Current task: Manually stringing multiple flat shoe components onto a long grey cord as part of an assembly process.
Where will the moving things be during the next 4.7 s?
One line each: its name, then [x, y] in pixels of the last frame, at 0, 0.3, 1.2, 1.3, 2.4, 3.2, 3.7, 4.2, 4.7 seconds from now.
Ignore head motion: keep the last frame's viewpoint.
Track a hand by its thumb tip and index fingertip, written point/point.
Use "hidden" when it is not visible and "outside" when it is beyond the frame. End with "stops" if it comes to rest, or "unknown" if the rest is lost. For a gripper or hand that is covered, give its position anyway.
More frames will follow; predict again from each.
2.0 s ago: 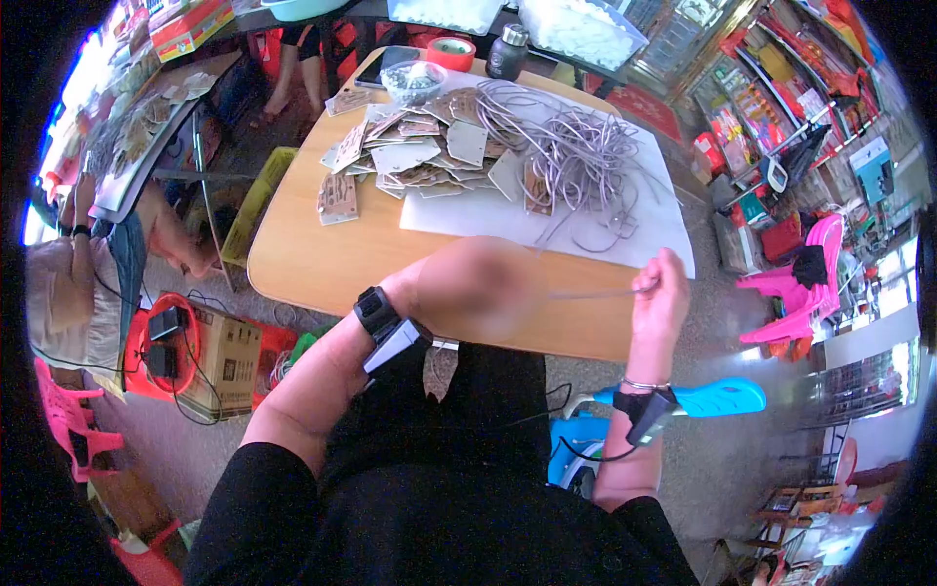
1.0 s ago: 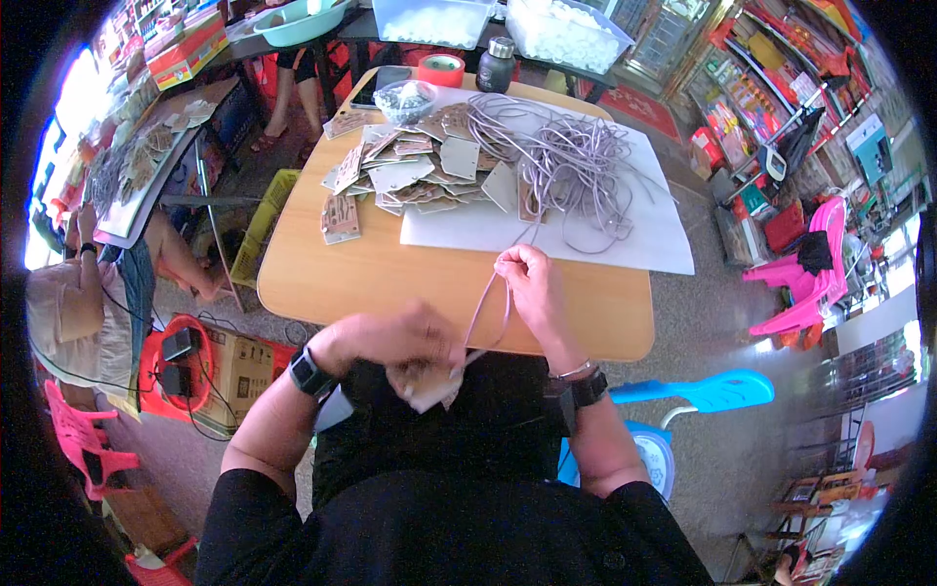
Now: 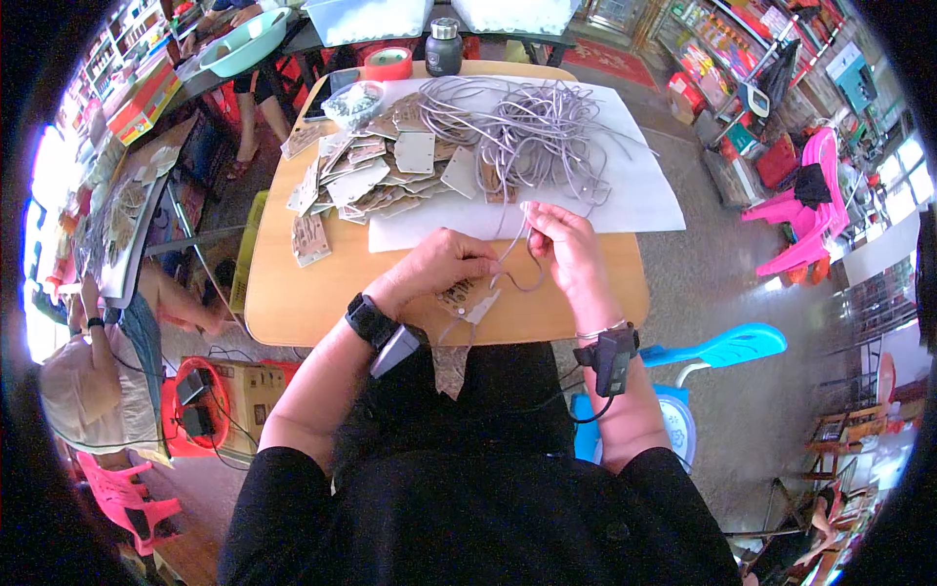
bundle of flat brown shoe pieces: [468, 299] [469, 300] [463, 271] [436, 294] [480, 256] [495, 265] [480, 260] [493, 254] [500, 263]
long grey cord: [515, 256] [512, 258] [570, 207] [557, 221] [504, 278] [510, 298] [491, 302] [507, 288] [507, 293]
left hand: [495, 270]/[494, 269] [495, 272]/[493, 269] [471, 264]/[469, 261] [443, 286]/[440, 281] [464, 242]/[470, 242] [480, 260]/[483, 263] [450, 259]/[456, 259] [475, 244]/[478, 248] [480, 253]/[487, 255]
right hand: [535, 208]/[526, 208] [529, 213]/[518, 209] [632, 156]/[628, 163] [659, 147]/[656, 155] [503, 253]/[506, 246] [508, 251]/[507, 259] [532, 262]/[514, 255] [515, 208]/[508, 203] [502, 247]/[496, 247]

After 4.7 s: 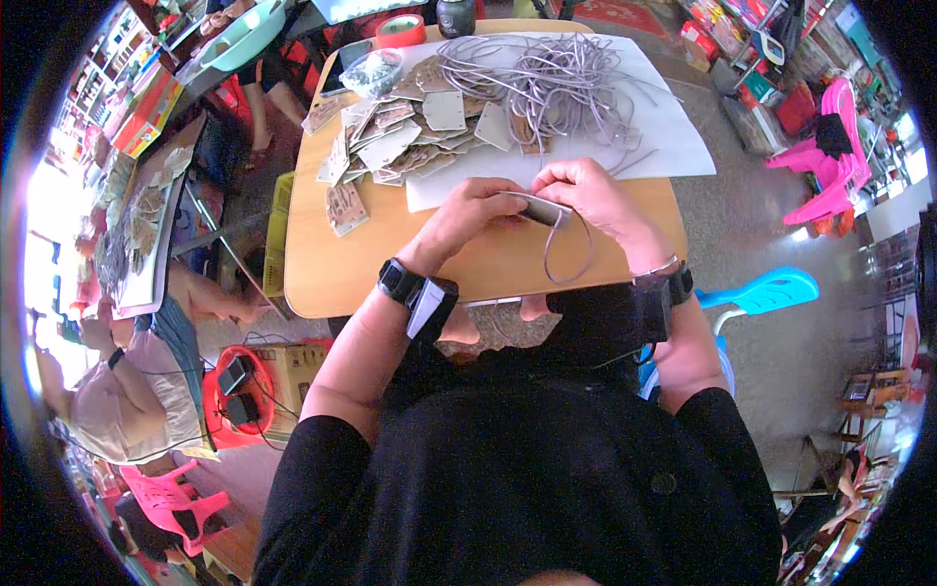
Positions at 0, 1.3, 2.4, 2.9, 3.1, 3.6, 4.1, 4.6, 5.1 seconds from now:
bundle of flat brown shoe pieces: [542, 212] [540, 210] [528, 209] [526, 208] [537, 211] [529, 196] [544, 194] [535, 187] [544, 194]
long grey cord: [550, 242] [539, 239] [520, 213] [504, 228] [524, 190] [552, 190] [529, 179] [515, 170] [523, 176]
left hand: [521, 204]/[527, 206] [519, 192]/[529, 189] [513, 180]/[525, 184] [514, 179]/[525, 184] [524, 187]/[534, 191] [508, 173]/[520, 180] [522, 184]/[525, 183] [511, 175]/[522, 175] [515, 182]/[525, 180]
right hand: [542, 196]/[535, 198] [557, 177]/[554, 167] [525, 161]/[524, 164] [518, 171]/[526, 170] [500, 131]/[505, 151] [579, 129]/[573, 127] [573, 191]/[570, 185] [553, 173]/[561, 180] [554, 172]/[547, 187]

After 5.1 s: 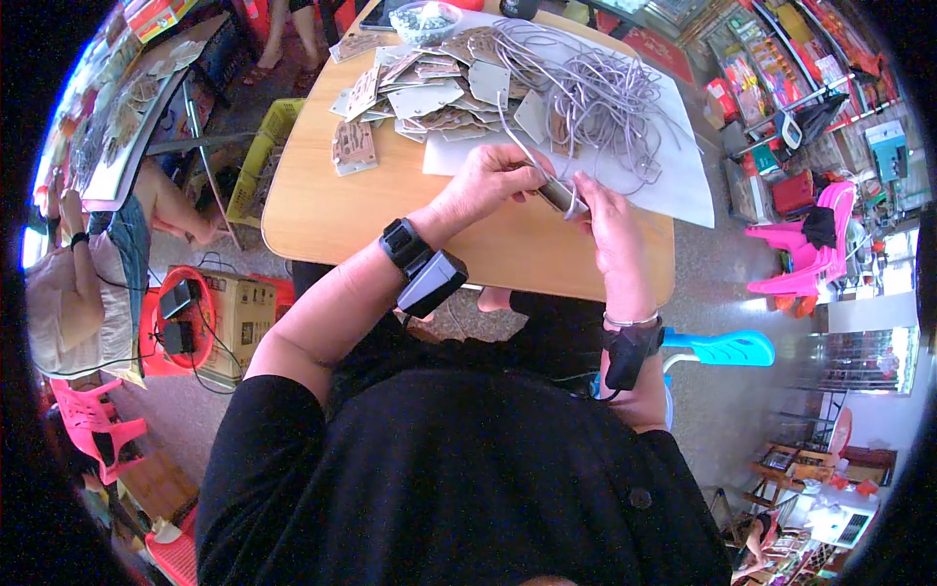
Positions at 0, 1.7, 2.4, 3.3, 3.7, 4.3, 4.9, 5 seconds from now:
bundle of flat brown shoe pieces: [562, 196] [534, 156] [532, 163] [531, 162] [532, 160] [528, 159] [524, 167] [524, 167]
long grey cord: [548, 173] [539, 163] [541, 144] [538, 151] [536, 173] [539, 152] stops
left hand: [540, 176]/[549, 177] [510, 146]/[525, 152] [519, 149]/[540, 158] [519, 148]/[533, 158] [524, 158]/[525, 167] [516, 144]/[529, 156] [518, 150]/[533, 163] [519, 152]/[533, 164]
right hand: [579, 179]/[565, 190] [550, 182]/[559, 188] [548, 176]/[552, 171] [547, 175]/[551, 175] [547, 168]/[542, 175] [550, 171]/[558, 171] [544, 166]/[550, 167] [545, 165]/[549, 166]

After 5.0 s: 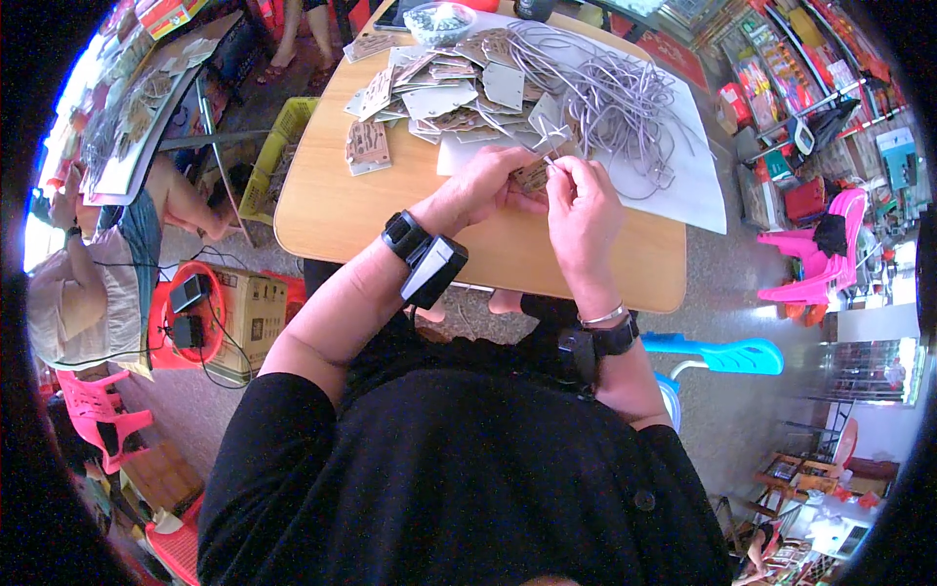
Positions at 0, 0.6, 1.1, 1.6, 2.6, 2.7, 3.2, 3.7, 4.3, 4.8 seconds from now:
bundle of flat brown shoe pieces: [537, 170] [540, 174] [543, 170] [544, 168] [543, 167] [541, 166] [557, 178] [573, 192] [553, 190] [540, 200]
long grey cord: [550, 152] [549, 148] [550, 147] [542, 146] [567, 151] [567, 147] [506, 130] [540, 151] [512, 135] [507, 155]
left hand: [533, 155]/[547, 167] [536, 159]/[545, 170] [538, 158]/[546, 169] [539, 156]/[545, 163] [541, 167]/[549, 160] [538, 167]/[540, 170] [536, 159]/[541, 152] [550, 168]/[561, 170] [524, 133]/[531, 134] [538, 166]/[534, 175]
right hand: [558, 168]/[562, 169] [556, 170]/[561, 172] [562, 171]/[561, 169] [561, 169]/[565, 168] [563, 170]/[564, 166] [570, 166]/[571, 163] [564, 178]/[548, 139] [583, 189]/[585, 184] [564, 206]/[573, 204] [551, 212]/[571, 222]

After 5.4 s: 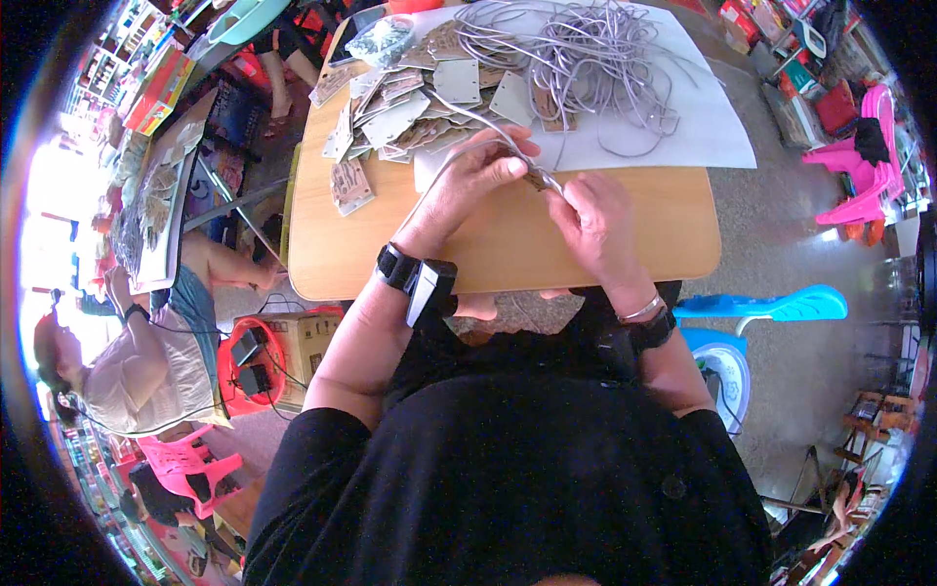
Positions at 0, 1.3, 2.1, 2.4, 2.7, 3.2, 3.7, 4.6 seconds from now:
bundle of flat brown shoe pieces: [537, 177] [510, 261] [528, 259] [531, 240] [535, 183] [541, 190] [534, 200] [527, 199]
long grey cord: [501, 138] [517, 167] [596, 170] [589, 166] [543, 132] [545, 160] [530, 168] [546, 166]
left hand: [519, 149]/[530, 155] [544, 225]/[539, 220] [541, 233]/[529, 235] [535, 209]/[530, 214] [527, 152]/[526, 158] [518, 165]/[546, 174] [511, 181]/[549, 181] [520, 197]/[538, 199]
right hand: [551, 201]/[569, 207] [532, 195]/[524, 185] [656, 118]/[638, 129] [646, 116]/[629, 129] [553, 192]/[561, 196] [575, 194]/[577, 182] [565, 197]/[569, 188] [543, 203]/[548, 203]

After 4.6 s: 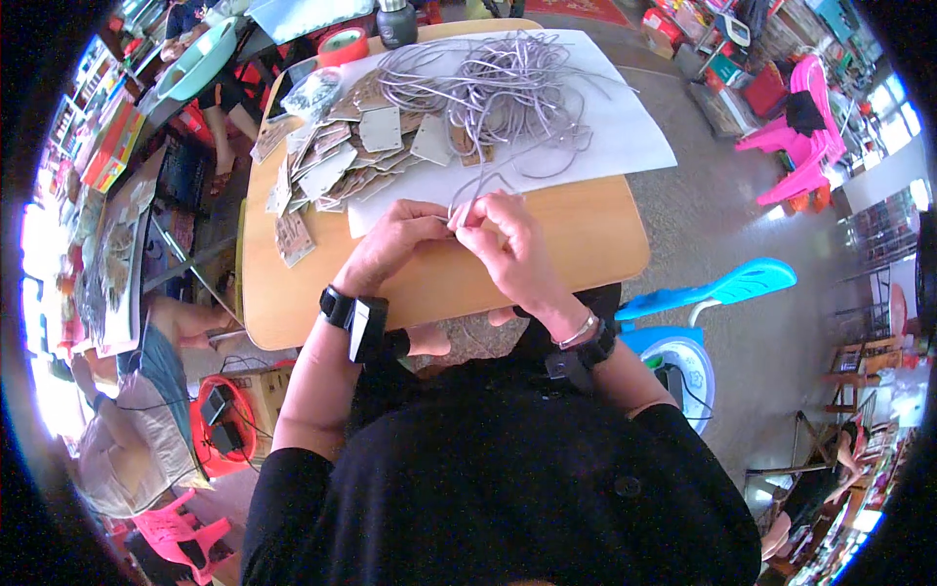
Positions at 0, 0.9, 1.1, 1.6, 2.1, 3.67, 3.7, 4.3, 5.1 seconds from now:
bundle of flat brown shoe pieces: [451, 231] [456, 243] [455, 244] [470, 237] [465, 230] [469, 201] [469, 201] [478, 215] [469, 222]
left hand: [446, 230]/[464, 230] [446, 227]/[462, 238] [449, 230]/[460, 242] [449, 223]/[468, 234] [448, 217]/[468, 221] [444, 193]/[456, 194] [444, 193]/[457, 193] [453, 206]/[466, 207] [473, 223]/[474, 213]
right hand: [465, 233]/[470, 232] [482, 230]/[485, 222] [482, 231]/[481, 226] [517, 203]/[504, 208] [500, 221]/[508, 215] [490, 208]/[498, 198] [492, 204]/[499, 193] [500, 188]/[505, 183] [506, 160]/[509, 166]

